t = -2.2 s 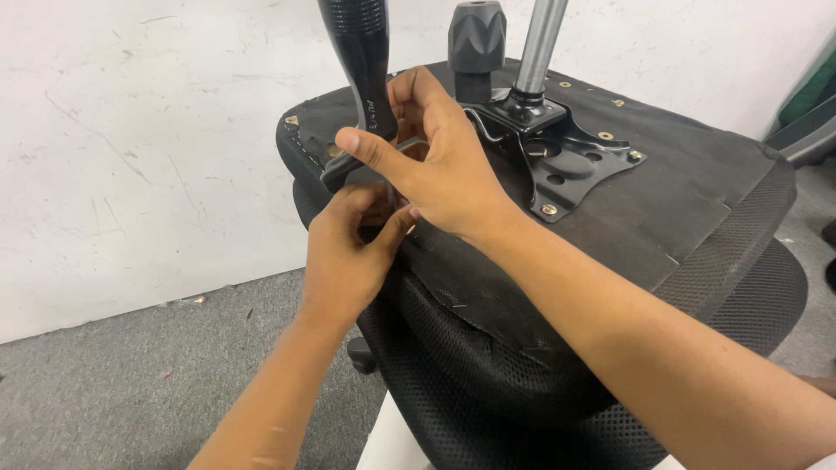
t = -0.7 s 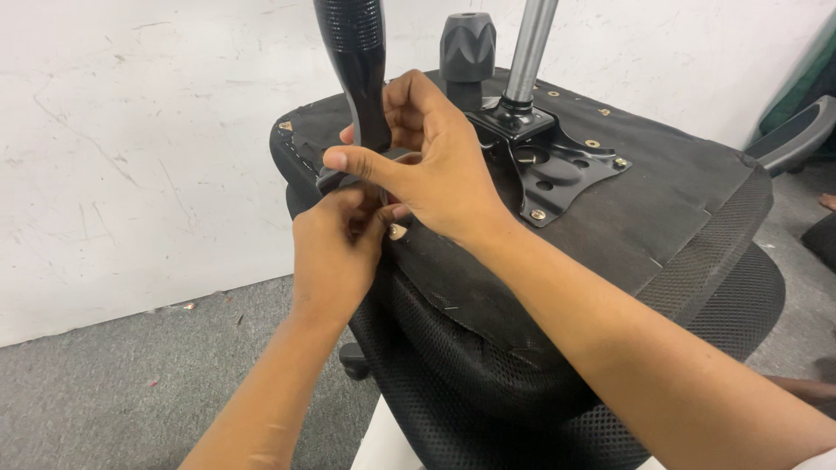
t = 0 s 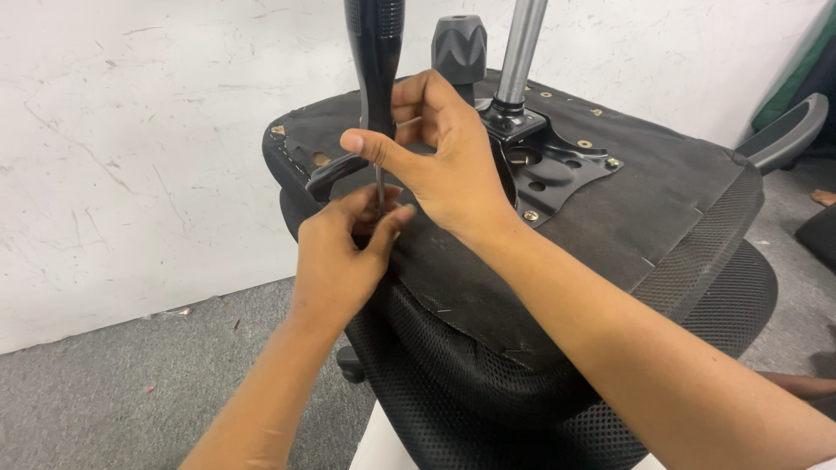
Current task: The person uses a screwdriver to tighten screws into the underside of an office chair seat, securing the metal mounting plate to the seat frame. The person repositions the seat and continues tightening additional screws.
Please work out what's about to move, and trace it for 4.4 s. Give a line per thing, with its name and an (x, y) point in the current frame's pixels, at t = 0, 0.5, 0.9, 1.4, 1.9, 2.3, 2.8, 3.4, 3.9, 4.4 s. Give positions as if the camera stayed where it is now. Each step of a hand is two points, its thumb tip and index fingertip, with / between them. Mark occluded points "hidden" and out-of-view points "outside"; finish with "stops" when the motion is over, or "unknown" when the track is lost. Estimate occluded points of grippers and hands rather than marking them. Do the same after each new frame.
black-handled screwdriver: (376, 85) (356, 88) (360, 87) (410, 90) (399, 81) (380, 86) (384, 89) (361, 89) (356, 88) (389, 86)
left hand: (404, 209)/(393, 193) (391, 207)/(379, 206) (389, 210)/(383, 208) (396, 209)/(396, 200) (385, 207)/(398, 197) (385, 203)/(399, 201) (390, 204)/(392, 198) (380, 207)/(394, 205) (388, 203)/(389, 203) (388, 208)/(399, 194)
right hand: (351, 144)/(388, 105) (363, 119)/(346, 95) (336, 159)/(357, 117) (383, 132)/(344, 94) (384, 143)/(375, 74) (380, 164)/(374, 120) (369, 158)/(401, 119) (352, 141)/(374, 113) (351, 129)/(356, 94) (355, 134)/(413, 132)

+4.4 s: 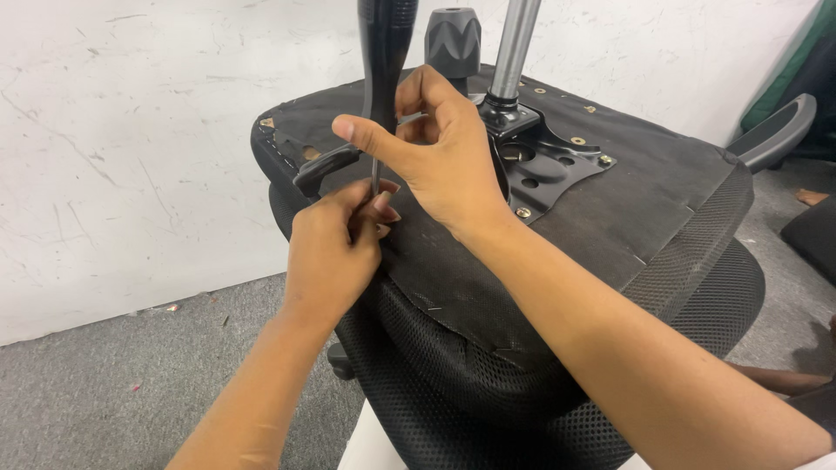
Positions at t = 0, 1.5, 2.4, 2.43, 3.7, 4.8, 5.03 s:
black-handled screwdriver: (381, 78) (362, 83) (343, 86) (344, 86) (360, 82) (408, 85) (411, 89)
left hand: (380, 203)/(391, 188) (370, 206)/(368, 166) (370, 201)/(379, 194) (375, 202)/(378, 195) (369, 205)/(371, 204) (383, 213)/(373, 211) (364, 206)/(362, 202)
right hand: (347, 127)/(406, 126) (347, 156)/(372, 103) (354, 154)/(373, 119) (353, 154)/(373, 119) (346, 175)/(377, 171) (366, 174)/(376, 175) (364, 172)/(374, 174)

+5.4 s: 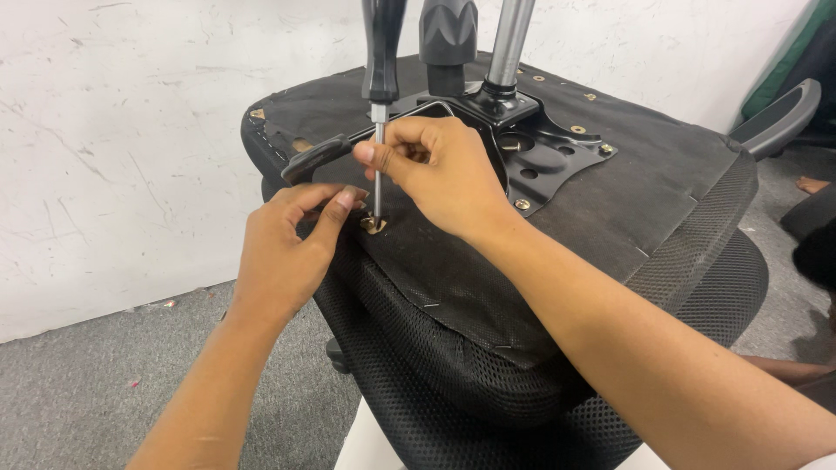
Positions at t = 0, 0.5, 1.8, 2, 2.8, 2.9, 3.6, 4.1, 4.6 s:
black-handled screwdriver: (381, 68) (390, 71) (350, 71) (347, 72) (345, 77) (350, 78) (538, 229) (570, 254) (650, 292)
black office chair seat with metal mounting plate: (513, 196) (513, 196) (513, 196) (513, 196) (513, 196) (513, 196) (476, 204) (472, 204) (459, 198)
left hand: (351, 197)/(358, 196) (351, 197)/(358, 197) (380, 210)/(357, 201) (377, 209)/(359, 211) (388, 213)/(367, 202) (373, 206)/(363, 204) (312, 197)/(296, 165) (314, 212)/(318, 179) (283, 203)/(271, 178)
right hand: (359, 150)/(385, 178) (360, 144)/(370, 161) (356, 154)/(341, 161) (354, 159)/(333, 162) (351, 172)/(371, 172) (347, 175)/(377, 172) (441, 167)/(456, 159) (468, 208)/(468, 186) (527, 225)/(522, 214)

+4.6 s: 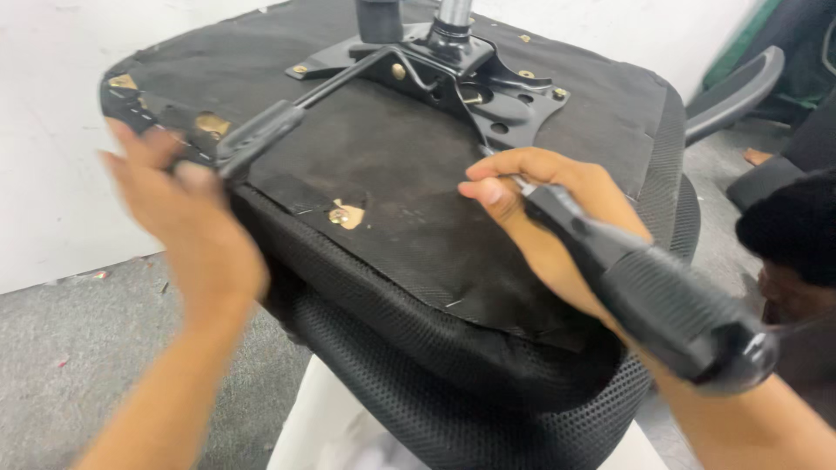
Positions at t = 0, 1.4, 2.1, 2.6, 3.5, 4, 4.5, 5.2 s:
black-handled screwdriver: (607, 258) (717, 222) (749, 180) outside (352, 29) (307, 8) outside outside
black office chair seat with metal mounting plate: (405, 163) (404, 146) (386, 139) (405, 153) (397, 131) stops
left hand: (193, 176)/(177, 145) (167, 208)/(104, 206) (98, 127)/(136, 156) (136, 144)/(121, 172) (298, 67)/(358, 126) (308, 84)/(345, 70) (327, 76)/(330, 54) (343, 31)/(309, 39)
right hand: (480, 192)/(475, 179) (585, 134)/(577, 128) (617, 80)/(608, 78) outside (304, 131)/(336, 205) (306, 166)/(305, 175) (315, 195)/(307, 175) (331, 187)/(297, 177)

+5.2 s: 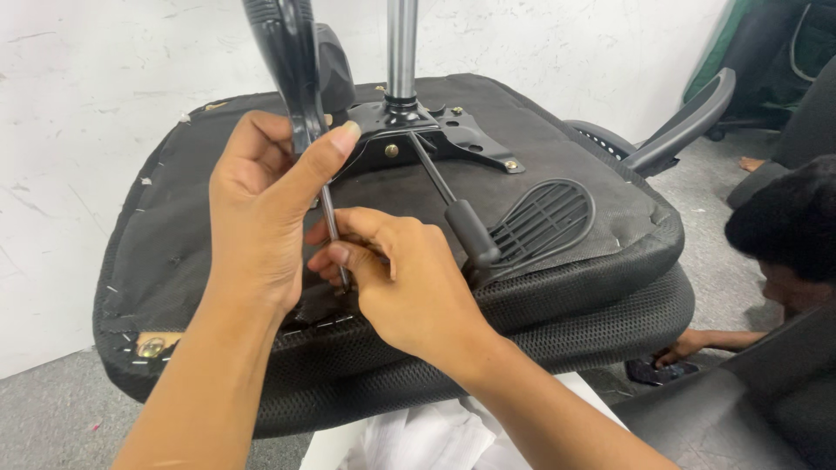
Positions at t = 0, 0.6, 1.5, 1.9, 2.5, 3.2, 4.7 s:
black-handled screwdriver: (303, 104) (316, 109) (299, 110) (341, 111) (340, 115) (349, 113) (299, 118)
left hand: (345, 131)/(321, 135) (335, 154)/(324, 135) (287, 144)/(326, 134) (314, 149)/(325, 146) (342, 187)/(350, 185) (352, 197)/(371, 198) (344, 200)/(346, 201)
right hand: (342, 246)/(315, 239) (317, 255)/(317, 246) (334, 254)/(329, 240) (339, 252)/(336, 247) (332, 265)/(339, 253) (355, 243)/(341, 248) (343, 249)/(333, 241)

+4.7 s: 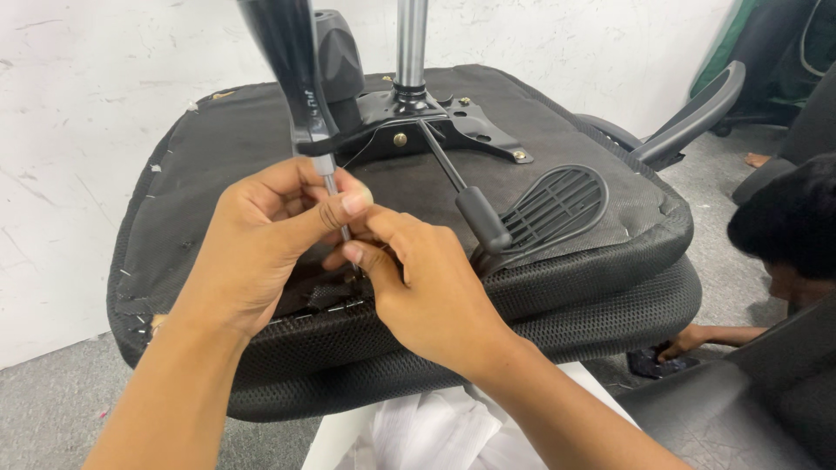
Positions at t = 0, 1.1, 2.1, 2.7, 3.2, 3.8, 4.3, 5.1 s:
black-handled screwdriver: (308, 111) (342, 106) (352, 108) (320, 111) (308, 114) (330, 113) (337, 109) (342, 111)
left hand: (352, 195)/(354, 196) (346, 183)/(366, 196) (344, 183)/(369, 184) (346, 187)/(352, 187) (353, 198)/(321, 199) (344, 184)/(360, 183) (358, 199)/(358, 182) (356, 197)/(352, 185)
right hand: (351, 245)/(341, 236) (354, 247)/(347, 243) (359, 240)/(336, 229) (345, 243)/(338, 216) (337, 249)/(338, 227) (344, 250)/(350, 244) (335, 256)/(359, 241) (342, 244)/(362, 249)

